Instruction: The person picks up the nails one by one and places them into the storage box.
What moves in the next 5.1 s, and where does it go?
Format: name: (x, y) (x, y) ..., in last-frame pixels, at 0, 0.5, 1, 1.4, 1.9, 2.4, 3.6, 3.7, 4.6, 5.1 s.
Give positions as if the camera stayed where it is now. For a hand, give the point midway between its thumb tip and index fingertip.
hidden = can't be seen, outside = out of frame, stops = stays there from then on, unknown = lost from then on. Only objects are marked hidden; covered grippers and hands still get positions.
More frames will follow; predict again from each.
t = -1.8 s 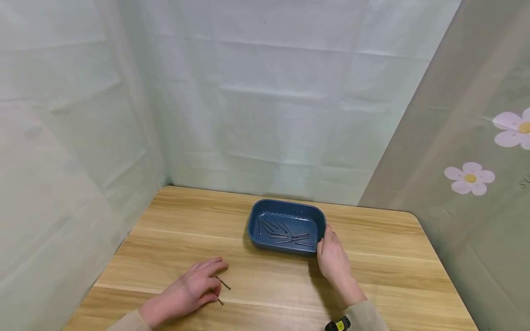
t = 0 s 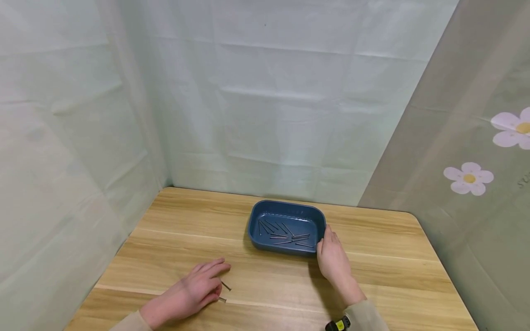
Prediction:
dark metal nail: (221, 299) (225, 291) (236, 280) (250, 267) (270, 251) (282, 241) hidden hidden hidden hidden
left hand: (207, 300) (211, 292) (223, 282) (237, 269) (256, 254) (268, 246) (289, 232) (290, 232) (293, 231) (295, 228)

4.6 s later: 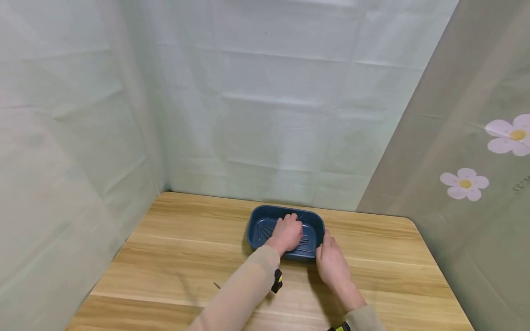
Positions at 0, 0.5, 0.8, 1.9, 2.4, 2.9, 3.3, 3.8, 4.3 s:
left hand: (292, 236) (293, 232) (294, 233) (294, 231) (294, 234) (293, 235) (288, 235) (285, 238) (274, 244)

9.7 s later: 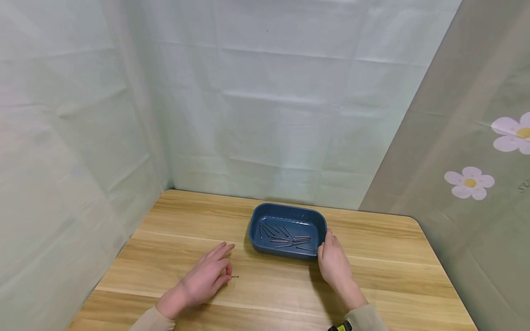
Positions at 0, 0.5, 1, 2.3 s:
dark metal nail: (234, 277) (242, 270) (258, 263) (292, 242)
left hand: (220, 280) (229, 272) (246, 265) (279, 246)

